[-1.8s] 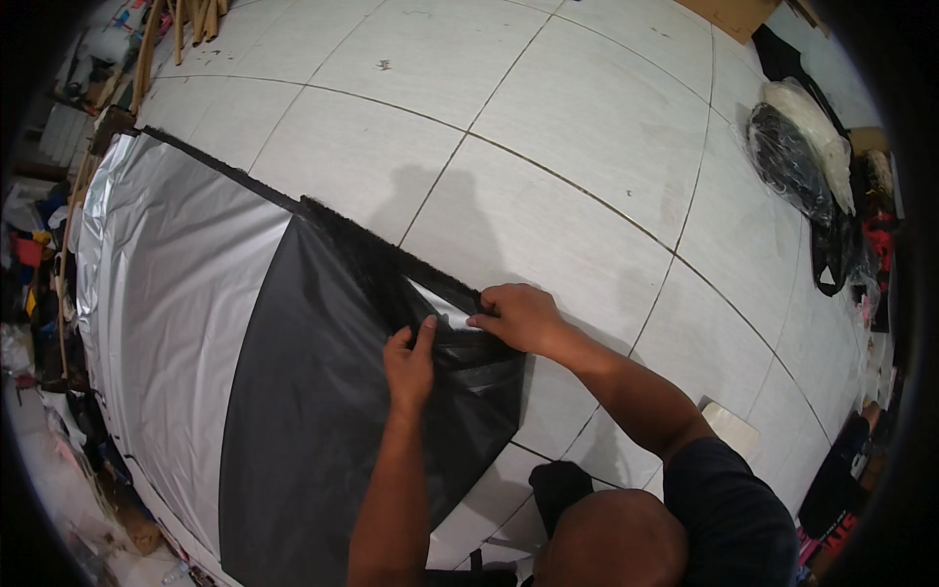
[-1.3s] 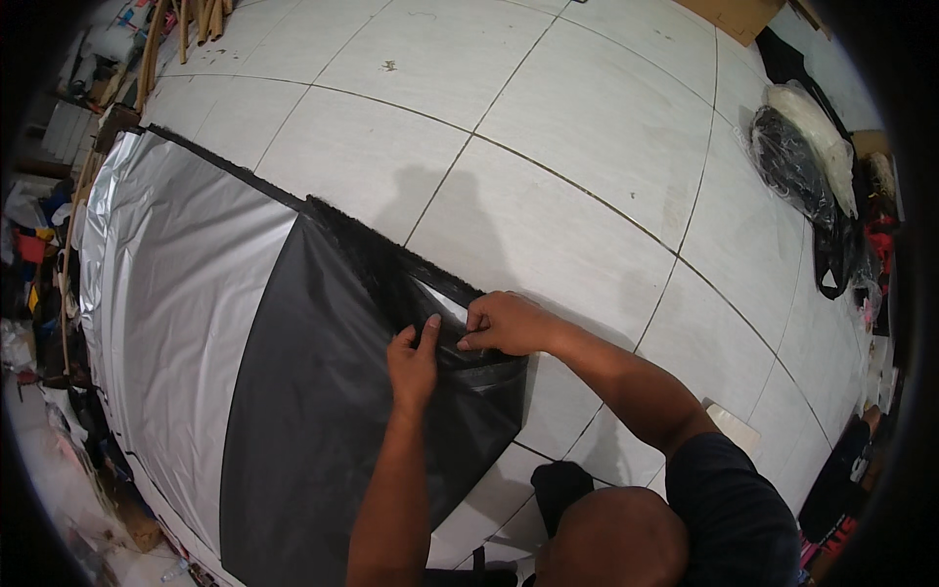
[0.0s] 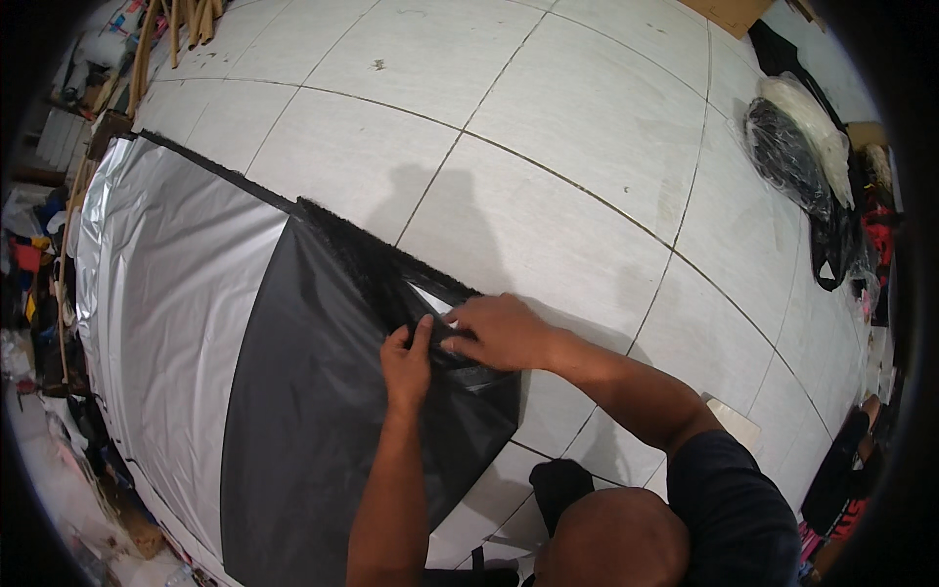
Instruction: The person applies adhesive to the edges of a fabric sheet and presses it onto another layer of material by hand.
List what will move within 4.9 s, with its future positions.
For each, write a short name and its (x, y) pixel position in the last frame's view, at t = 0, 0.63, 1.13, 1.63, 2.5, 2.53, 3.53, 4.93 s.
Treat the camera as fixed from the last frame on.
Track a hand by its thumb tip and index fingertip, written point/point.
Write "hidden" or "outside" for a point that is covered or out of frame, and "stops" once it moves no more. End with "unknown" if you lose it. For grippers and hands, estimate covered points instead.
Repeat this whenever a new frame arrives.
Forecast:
right hand: (453, 343)/(465, 327) (476, 313)/(491, 302) (454, 346)/(478, 335) (467, 319)/(477, 303) (458, 326)/(477, 315) (457, 334)/(475, 323) (458, 352)/(470, 342) (459, 340)/(467, 326)

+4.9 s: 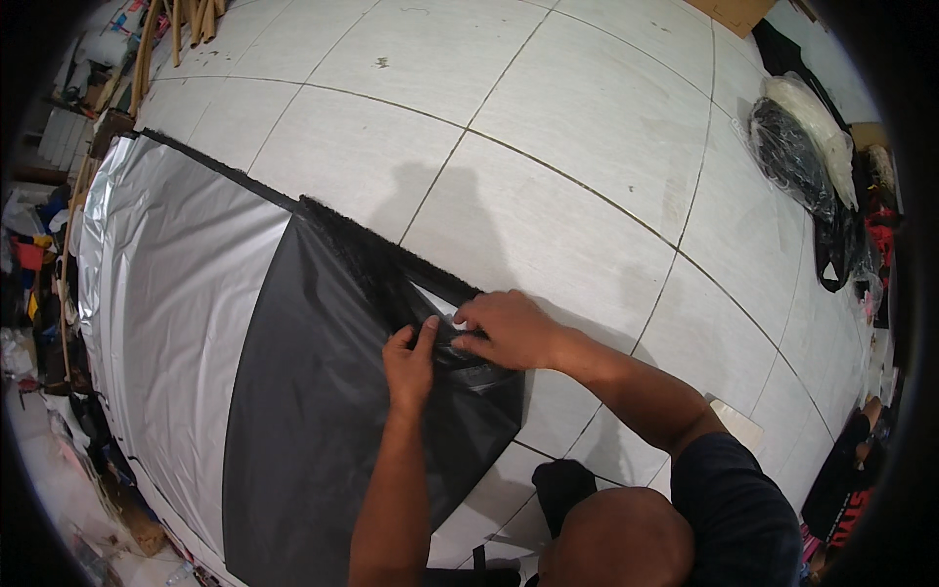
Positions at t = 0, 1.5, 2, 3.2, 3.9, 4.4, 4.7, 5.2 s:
right hand: (462, 340)/(470, 326) (460, 348)/(462, 331) (473, 322)/(491, 309) (462, 340)/(480, 333) (460, 347)/(485, 335) (461, 339)/(470, 324) (459, 346)/(486, 333) (461, 354)/(473, 338)

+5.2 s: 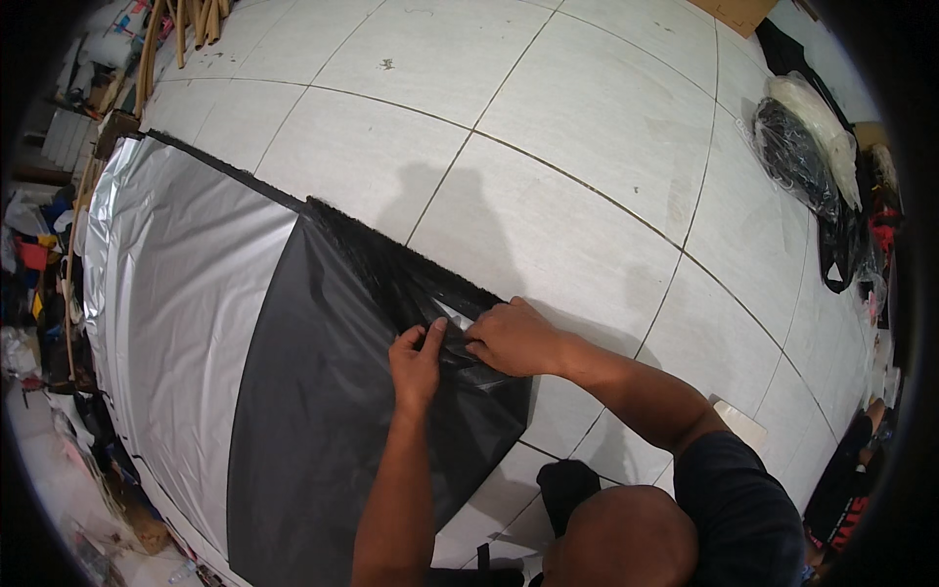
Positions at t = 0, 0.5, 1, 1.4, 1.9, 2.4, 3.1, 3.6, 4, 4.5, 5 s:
right hand: (467, 355)/(479, 339) (469, 332)/(485, 324) (475, 342)/(498, 335) (471, 358)/(485, 346) (469, 344)/(496, 335) (465, 350)/(496, 332) (472, 353)/(484, 344) (484, 324)/(496, 317) (470, 353)/(479, 341) (473, 329)/(497, 328) (469, 354)/(480, 342)

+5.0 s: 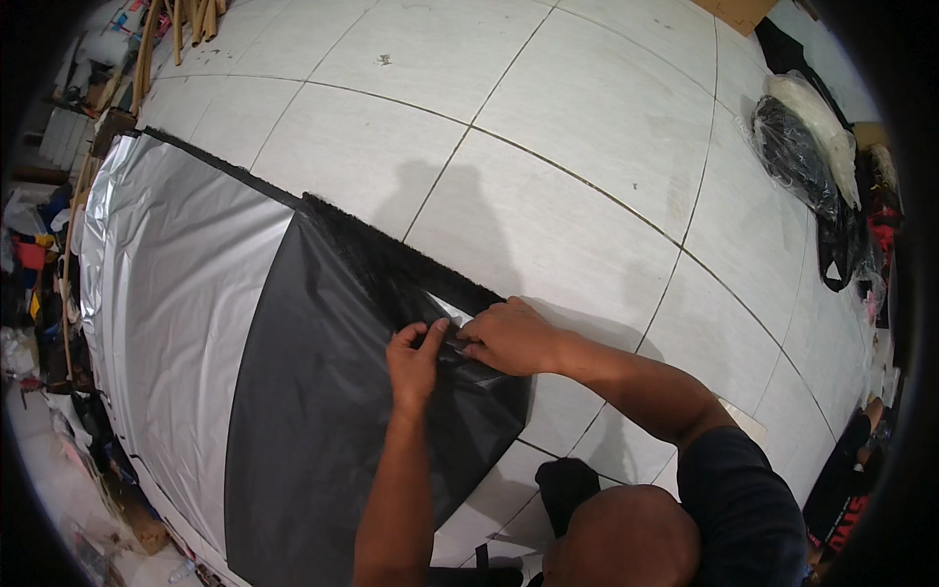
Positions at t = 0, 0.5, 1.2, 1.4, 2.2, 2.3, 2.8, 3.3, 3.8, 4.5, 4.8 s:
left hand: (441, 323)/(438, 337) (441, 322)/(437, 341) (435, 321)/(439, 332) (432, 322)/(436, 322) (427, 328)/(408, 314) stops
right hand: (467, 351)/(479, 339) (469, 343)/(495, 333) (470, 347)/(484, 333) (489, 328)/(502, 316) (461, 343)/(487, 334) (470, 322)/(488, 319) (483, 310)/(496, 299) (451, 334)/(464, 328) (472, 311)/(473, 292) (461, 320)/(469, 318) (452, 305)/(461, 290)

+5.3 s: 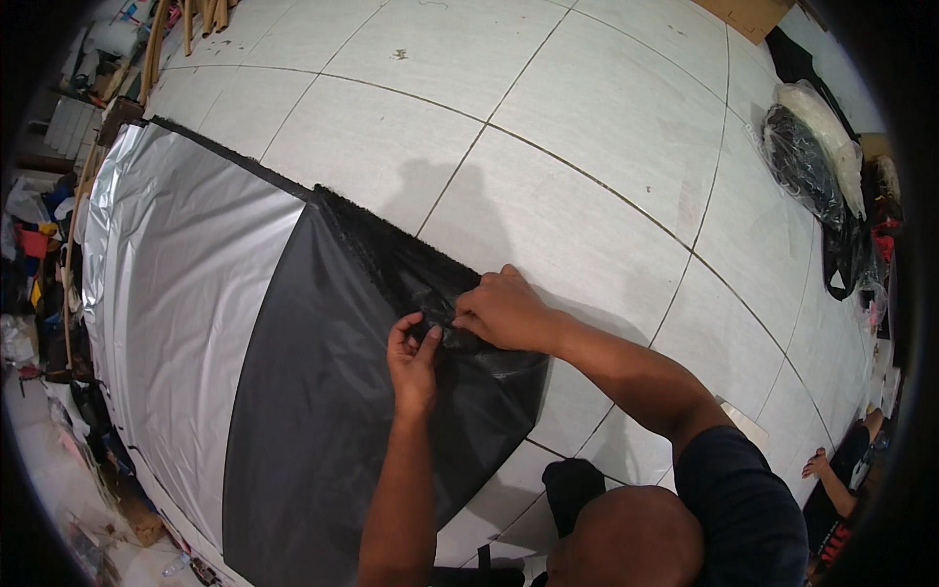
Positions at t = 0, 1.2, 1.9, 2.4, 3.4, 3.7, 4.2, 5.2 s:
right hand: (461, 326)/(476, 324) (456, 304)/(466, 300) (478, 318)/(491, 316) (462, 308)/(469, 295) (470, 305)/(481, 287) (457, 337)/(469, 329) (468, 318)/(485, 313) (473, 315)/(487, 310)

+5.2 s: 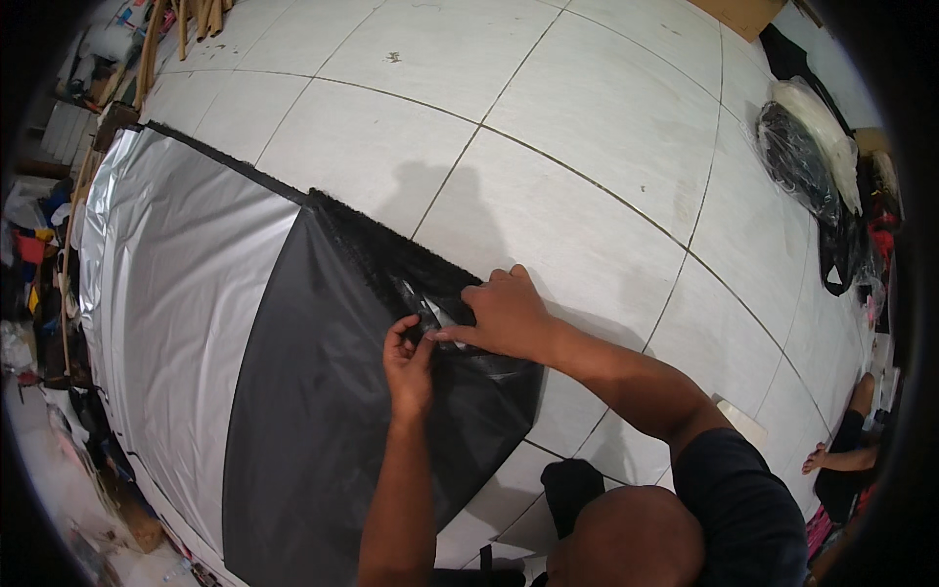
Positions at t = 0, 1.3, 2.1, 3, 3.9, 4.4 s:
right hand: (471, 316)/(485, 311) (462, 306)/(471, 293) (470, 309)/(476, 300) (464, 322)/(482, 315) (467, 322)/(482, 315) (453, 325)/(457, 314)

